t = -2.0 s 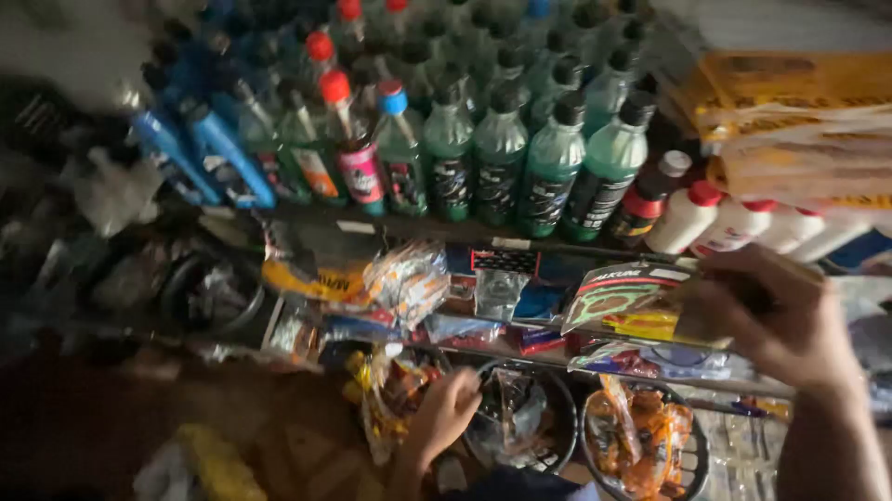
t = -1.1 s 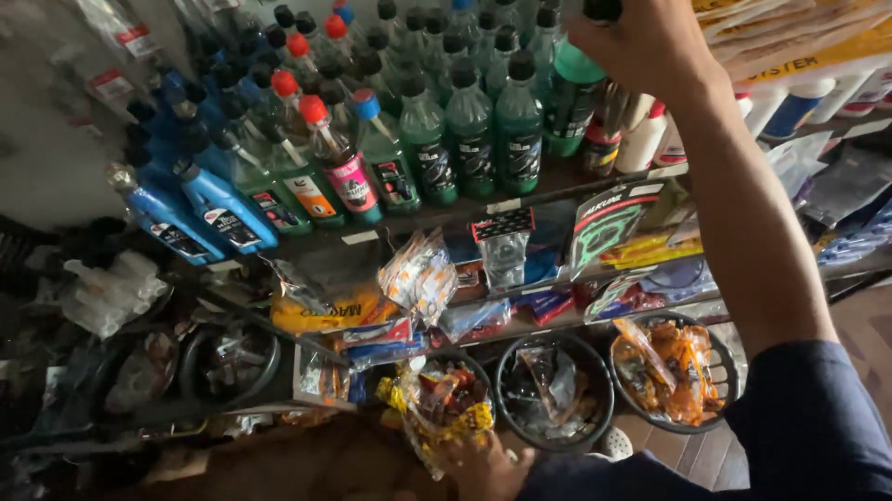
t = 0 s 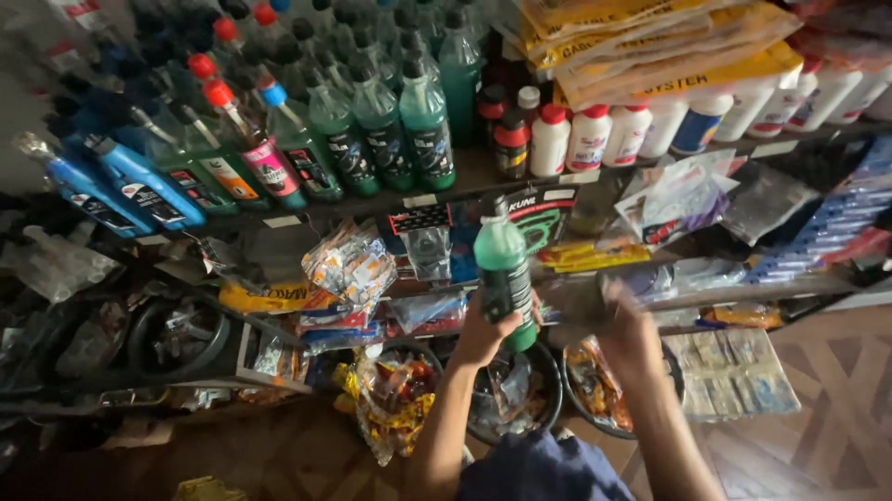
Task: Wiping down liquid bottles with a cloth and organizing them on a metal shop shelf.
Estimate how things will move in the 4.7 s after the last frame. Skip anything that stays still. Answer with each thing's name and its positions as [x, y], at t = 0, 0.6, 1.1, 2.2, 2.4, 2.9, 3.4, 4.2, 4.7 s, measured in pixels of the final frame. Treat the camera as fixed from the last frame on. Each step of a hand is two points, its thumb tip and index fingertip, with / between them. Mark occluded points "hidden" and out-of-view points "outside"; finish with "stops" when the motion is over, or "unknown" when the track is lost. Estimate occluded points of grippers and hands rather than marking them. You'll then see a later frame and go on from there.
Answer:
green bottle with black cap: [505, 276] [511, 277] [517, 285] [503, 292] [507, 306] [491, 300] [484, 304] [494, 301] [469, 305]
grey-beige wiping cloth: [580, 306] [509, 318] [546, 291] [514, 321] [526, 281] [522, 284] [520, 352] [526, 350] [504, 340]
left hand: [550, 309]/[529, 277] [524, 317]/[515, 298] [528, 321]/[507, 300] [518, 338]/[491, 286] [519, 328]/[509, 295] [488, 308]/[472, 290] [510, 325]/[477, 294] [510, 328]/[503, 302] [493, 323]/[466, 287]
right hand: [601, 281]/[600, 283] [532, 315]/[535, 310] [531, 316]/[536, 283] [491, 371]/[512, 292] [484, 338]/[511, 252] [495, 348]/[499, 281] [506, 424]/[507, 349] [513, 397]/[513, 320] [493, 398]/[481, 339]

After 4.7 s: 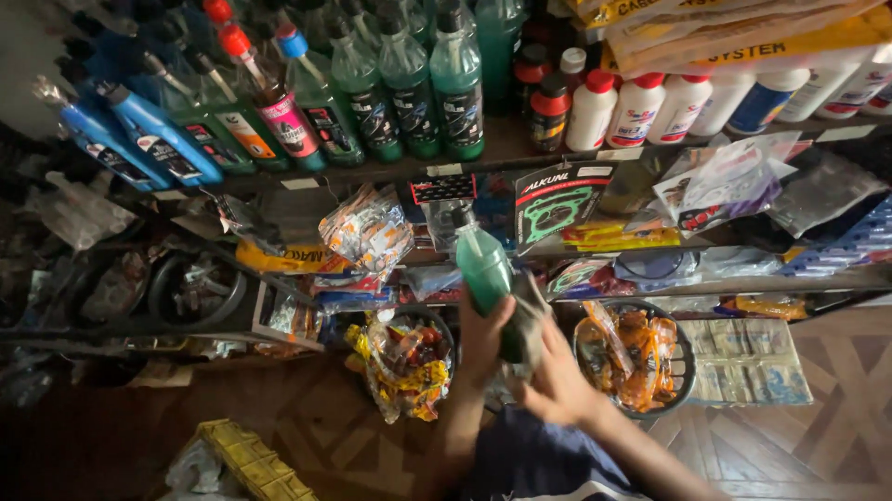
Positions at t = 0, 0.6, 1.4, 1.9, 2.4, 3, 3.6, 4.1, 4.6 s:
green bottle with black cap: [489, 281] [495, 287] [473, 319] [518, 356] [509, 321] [521, 311] [575, 253] [544, 147] [522, 99]
grey-beige wiping cloth: [527, 323] [541, 292] [526, 399] [529, 294] [531, 273] [581, 266] [613, 296] [594, 200] [547, 15]
left hand: [515, 304]/[488, 262] [544, 286]/[512, 266] [467, 346]/[502, 300] [528, 391]/[551, 351] [543, 357]/[516, 318] [537, 327]/[540, 277] [622, 273]/[604, 211] [578, 199]/[557, 115] [533, 133]/[514, 64]
right hand: [511, 382]/[503, 320] [518, 355]/[518, 283] [554, 373]/[523, 367] [522, 336]/[508, 279] [525, 315]/[546, 307] [585, 280]/[581, 285] [546, 323]/[574, 258] [556, 223]/[575, 173] [520, 53]/[544, 29]

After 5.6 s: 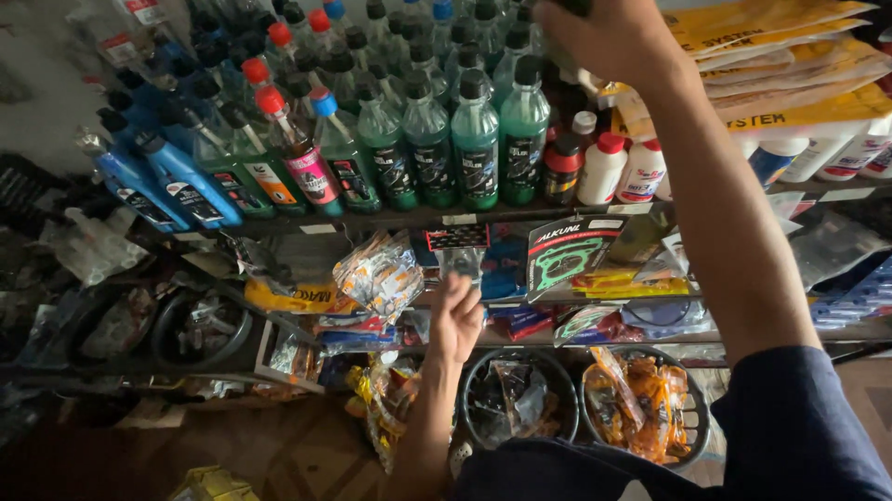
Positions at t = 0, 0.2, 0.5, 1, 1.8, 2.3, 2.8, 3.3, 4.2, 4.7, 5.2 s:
green bottle with black cap: [509, 72] [509, 72] [509, 72] [509, 72] [493, 60] [522, 60] [571, 61] [545, 289] [541, 284] [527, 282] [518, 283]
grey-beige wiping cloth: [571, 11] [543, 50] [547, 46] [559, 38] [545, 58] [582, 43] [654, 13] [577, 267] [545, 302] [535, 269] [536, 324]
left hand: [460, 294]/[455, 294] [458, 372]/[456, 364] [495, 438]/[473, 411] [505, 408]/[490, 396] [521, 359]/[492, 340] [510, 374]/[485, 376] [525, 319]/[514, 297] [576, 328]/[552, 297] [552, 310]/[561, 290] [530, 319]/[537, 281] [536, 333]/[530, 309]
right hand: [545, 21]/[554, 13] [518, 86]/[534, 67] [508, 86]/[531, 64] [522, 56]/[534, 59] [494, 45]/[520, 34] unknown

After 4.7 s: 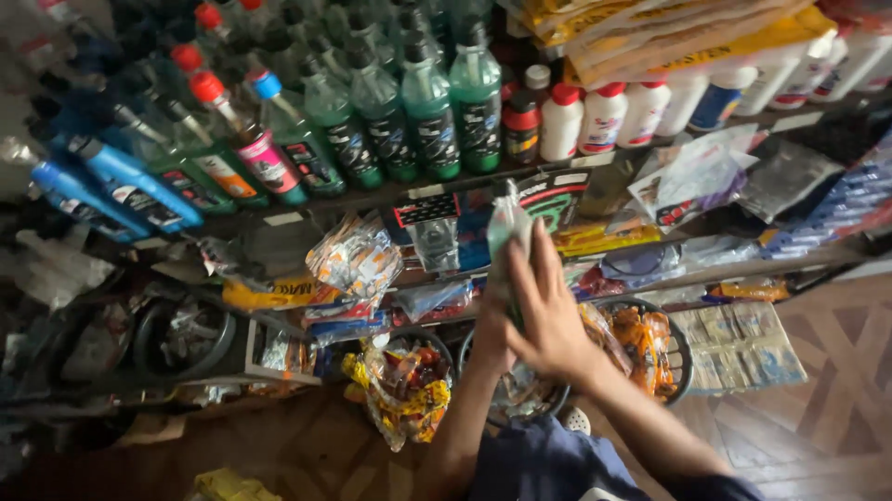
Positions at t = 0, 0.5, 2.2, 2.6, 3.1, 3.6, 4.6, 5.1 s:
green bottle with black cap: [510, 257] [502, 260] [538, 250] [562, 258] [545, 259] [523, 255] [541, 280] [524, 271]
grey-beige wiping cloth: [516, 244] [521, 299] [572, 294] [577, 218] [559, 243] [532, 301] [552, 256] [524, 229]
left hand: [516, 294]/[520, 256] [524, 308]/[516, 284] [561, 307]/[550, 264] [570, 290]/[566, 262] [541, 273]/[538, 249] [502, 272]/[534, 259] [544, 296]/[535, 275] [518, 286]/[508, 262]
right hand: [500, 318]/[513, 249] [528, 343]/[512, 284] [574, 350]/[571, 309] [554, 290]/[587, 213] [542, 314]/[566, 239] [530, 364]/[540, 297] [545, 339]/[553, 266] [510, 305]/[534, 232]

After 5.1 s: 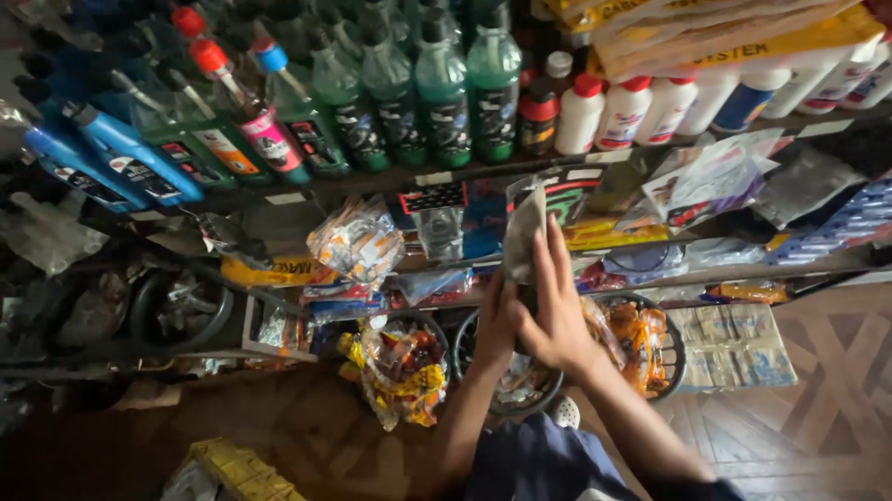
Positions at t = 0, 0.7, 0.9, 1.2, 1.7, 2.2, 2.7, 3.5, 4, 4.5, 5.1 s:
green bottle with black cap: [523, 271] [458, 256] [456, 247] [469, 244] [531, 247] [542, 255] [503, 270] [510, 283] [499, 277] [490, 281] [498, 286]
grey-beige wiping cloth: [524, 234] [438, 253] [444, 255] [464, 230] [549, 234] [563, 249] [517, 276] [515, 257] [513, 277] [513, 341] [510, 287]
left hand: [515, 287]/[506, 262] [448, 301]/[449, 261] [441, 293]/[444, 257] [462, 275]/[466, 250] [530, 274]/[521, 249] [538, 281]/[521, 250] [511, 322]/[488, 274] [504, 296]/[503, 272] [503, 287]/[485, 260] [510, 310]/[479, 264] [504, 300]/[485, 267]
right hand: [508, 310]/[534, 237] [412, 327]/[440, 261] [416, 323]/[443, 263] [443, 304]/[466, 237] [544, 308]/[554, 233] [557, 322]/[567, 247] [508, 350]/[524, 276] [498, 333]/[522, 257] [514, 354]/[514, 272] [516, 415]/[513, 341] [500, 359]/[511, 283]

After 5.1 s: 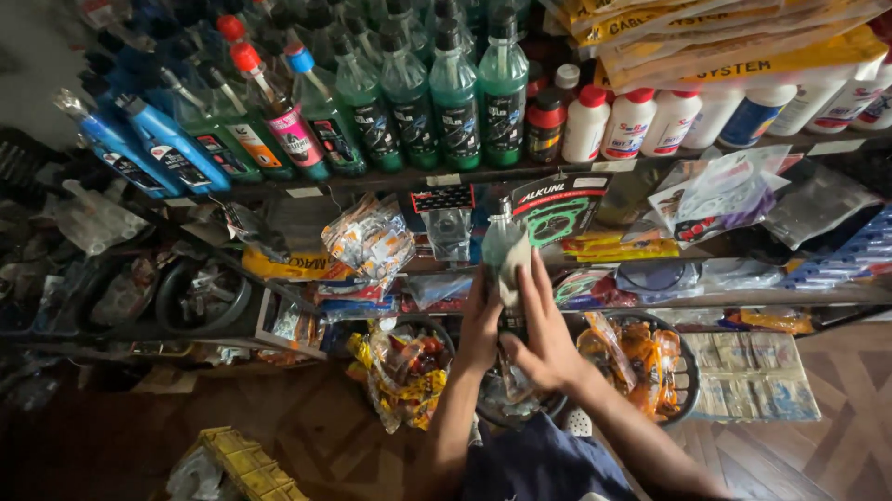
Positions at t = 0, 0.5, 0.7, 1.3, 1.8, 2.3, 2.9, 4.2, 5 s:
green bottle with black cap: [505, 270] [488, 264] [506, 266] [505, 270] [493, 276] [494, 307] [532, 293] [533, 343] [567, 269]
grey-beige wiping cloth: [514, 267] [505, 317] [516, 281] [526, 302] [532, 307] [524, 374] [540, 246] [536, 279] [591, 330]
left hand: [509, 283]/[493, 252] [490, 279]/[482, 253] [509, 277]/[495, 250] [524, 284]/[502, 252] [516, 284]/[497, 262] [498, 328]/[523, 280] [546, 320]/[536, 285] [559, 361]/[544, 323] [605, 298]/[570, 235]
right hand: [499, 337]/[516, 263] [498, 395]/[497, 328] [510, 341]/[518, 268] [513, 371]/[521, 298] [525, 367]/[534, 296] [550, 344]/[518, 346] [523, 304]/[536, 248] [554, 296]/[543, 272] [550, 352]/[557, 296]

